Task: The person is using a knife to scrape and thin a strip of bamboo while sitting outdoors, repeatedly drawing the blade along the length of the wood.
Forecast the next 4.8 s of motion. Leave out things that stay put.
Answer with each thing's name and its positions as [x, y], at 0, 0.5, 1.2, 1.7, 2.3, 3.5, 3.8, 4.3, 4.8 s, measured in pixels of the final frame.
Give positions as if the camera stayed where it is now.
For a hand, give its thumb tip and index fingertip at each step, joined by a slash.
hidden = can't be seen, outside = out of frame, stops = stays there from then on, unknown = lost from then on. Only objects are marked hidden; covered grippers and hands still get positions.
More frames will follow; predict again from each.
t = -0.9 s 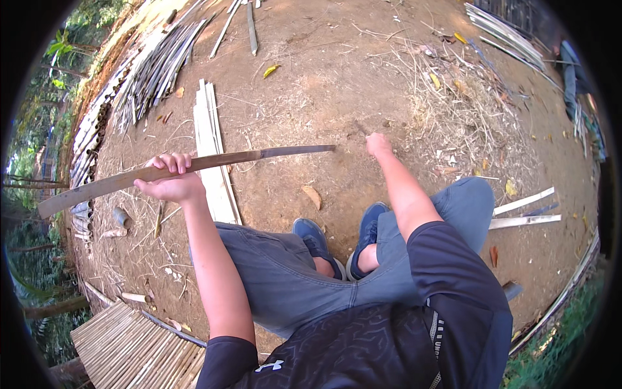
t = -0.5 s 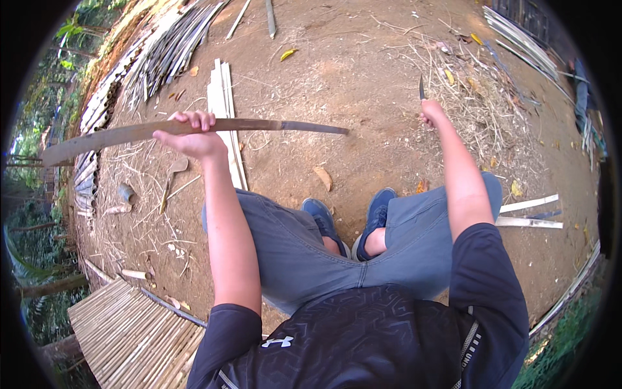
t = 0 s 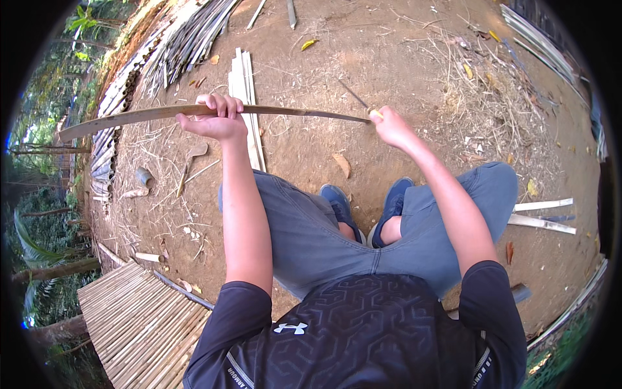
long bamboo strip: [236, 109] [233, 109] [237, 107] [225, 103] [246, 97] [260, 109] [263, 109] [266, 108] [269, 108]
knife with yellow handle: [365, 106] [287, 122] [323, 111] [399, 105] [377, 111] [291, 114] [296, 116] [286, 121] [302, 111]
left hand: [172, 121]/[213, 109] [175, 121]/[219, 112] [172, 118]/[212, 104] [145, 99]/[171, 99] [168, 93]/[199, 98] [190, 110]/[213, 118] [187, 112]/[208, 122] stops
right hand: [373, 112]/[381, 117] [305, 135]/[309, 144] [333, 122]/[338, 129] [401, 115]/[400, 125] [377, 122]/[379, 128] [324, 132]/[325, 123] [318, 130]/[325, 126] [319, 130]/[324, 122] [334, 124]/[334, 113]

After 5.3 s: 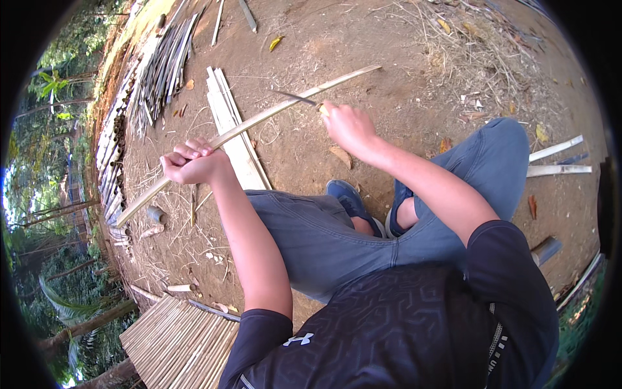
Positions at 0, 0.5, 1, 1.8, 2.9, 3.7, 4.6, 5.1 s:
long bamboo strip: [248, 124] [239, 111] [242, 126] [242, 128] [246, 129] [239, 113] [242, 123] [242, 125]
knife with yellow handle: [313, 103] [365, 88] [335, 101] [302, 106] [338, 97] [360, 85] [324, 100] [318, 99]
left hand: [161, 162]/[182, 164] [177, 130]/[203, 117] [193, 126]/[218, 135] [196, 131]/[219, 137] [192, 138]/[214, 144] [178, 136]/[207, 119] [162, 148]/[200, 149] [180, 131]/[206, 148]
right hand: [327, 117]/[326, 107] [370, 95]/[377, 100] [338, 114]/[345, 111] [317, 118]/[321, 111] [337, 113]/[337, 108] [364, 95]/[367, 102] [325, 114]/[334, 122] [320, 114]/[326, 113]

